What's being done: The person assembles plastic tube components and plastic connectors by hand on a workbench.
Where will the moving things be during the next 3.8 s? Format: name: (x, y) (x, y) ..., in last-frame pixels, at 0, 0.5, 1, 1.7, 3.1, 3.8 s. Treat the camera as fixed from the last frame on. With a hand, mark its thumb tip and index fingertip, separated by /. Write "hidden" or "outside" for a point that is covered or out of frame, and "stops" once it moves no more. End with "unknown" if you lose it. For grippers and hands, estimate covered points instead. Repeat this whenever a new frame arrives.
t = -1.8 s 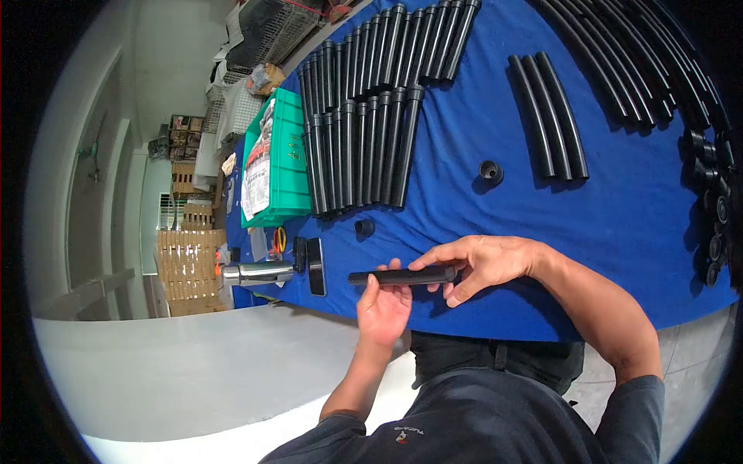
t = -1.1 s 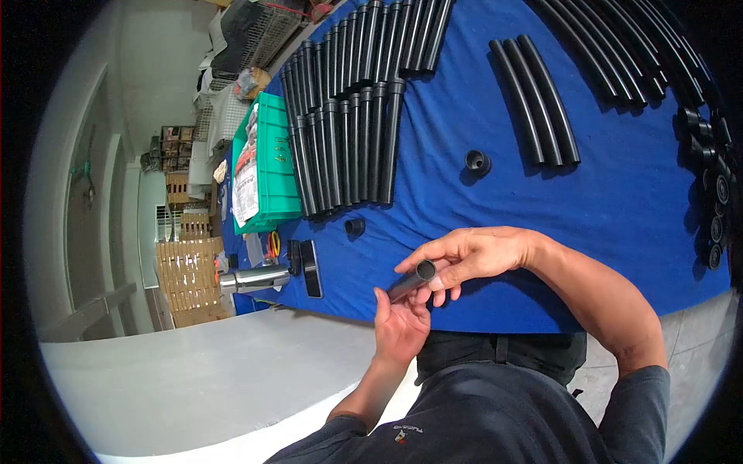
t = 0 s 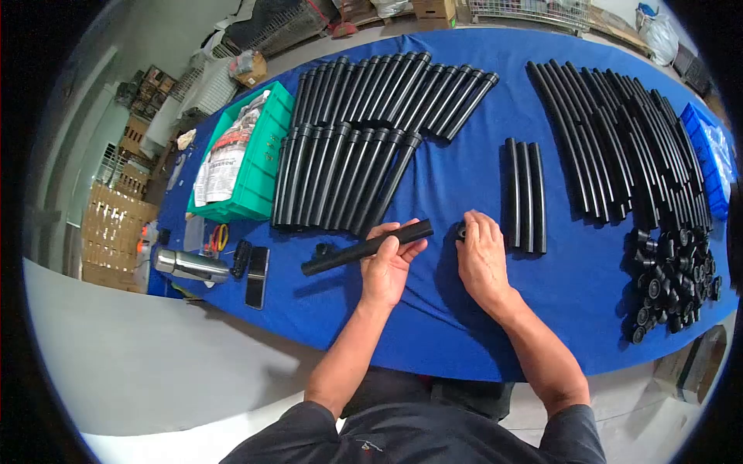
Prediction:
black plastic tube: (368, 247) (368, 243) (373, 246) (373, 245) (363, 294) (362, 293)
black plastic connector cap: (462, 232) (440, 245) (447, 246) (441, 252) hidden hidden
left hand: (391, 239)/(394, 224) (398, 241)/(394, 226) (400, 245)/(404, 233) (402, 244)/(410, 237) (338, 294)/(346, 284) (343, 297)/(346, 285)
right hand: (462, 244)/(470, 210) (436, 261)/(438, 228) (435, 259)/(440, 237) (434, 263)/(435, 239) (409, 307)/(406, 287) (407, 308)/(407, 281)

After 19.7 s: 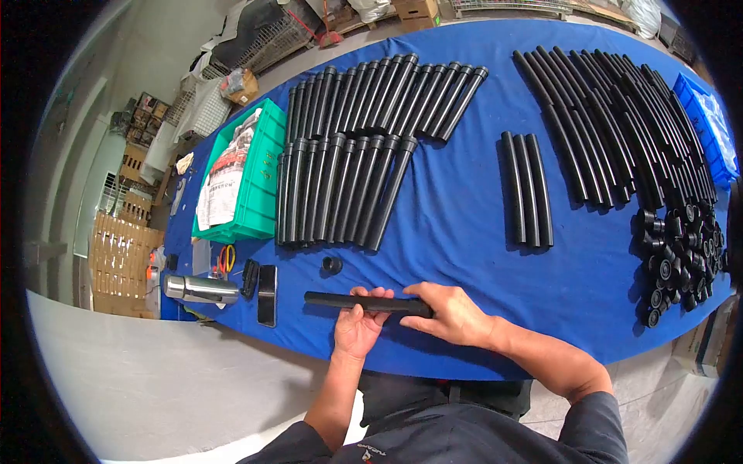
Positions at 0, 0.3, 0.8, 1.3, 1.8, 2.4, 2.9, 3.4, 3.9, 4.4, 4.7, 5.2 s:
right hand: (407, 319)/(408, 294) (411, 323)/(409, 299) (410, 317)/(412, 293) (410, 323)/(414, 309) (408, 318)/(412, 295) (410, 317)/(414, 299) (410, 318)/(414, 299) (410, 321)/(415, 307) (410, 318)/(417, 302) (409, 317)/(415, 302) (411, 320)/(417, 303) (406, 314)/(414, 294)

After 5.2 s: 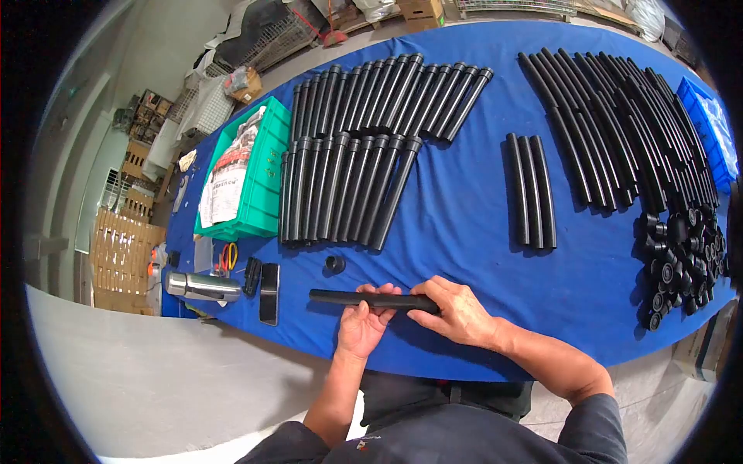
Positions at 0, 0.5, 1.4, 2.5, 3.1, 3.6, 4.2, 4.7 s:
black plastic tube: (373, 300) (372, 301) (373, 301) (372, 299) (372, 299) (386, 294) (408, 305) (406, 334)
black plastic connector cap: (431, 305) (433, 302) (432, 302) (431, 305) (431, 304) (441, 291) (435, 287) (432, 290)
left hand: (362, 304)/(370, 288) (366, 306)/(370, 289) (362, 305)/(370, 289) (362, 303)/(370, 287) (365, 304)/(371, 288) (404, 323)/(406, 313) (406, 322)/(405, 307) (406, 334)/(416, 331)
right hand: (410, 314)/(417, 294) (414, 316)/(419, 302) (413, 318)/(420, 307) (409, 315)/(420, 296) (409, 311)/(416, 288) (422, 300)/(428, 290) (429, 312)/(416, 291) (428, 318)/(425, 310)

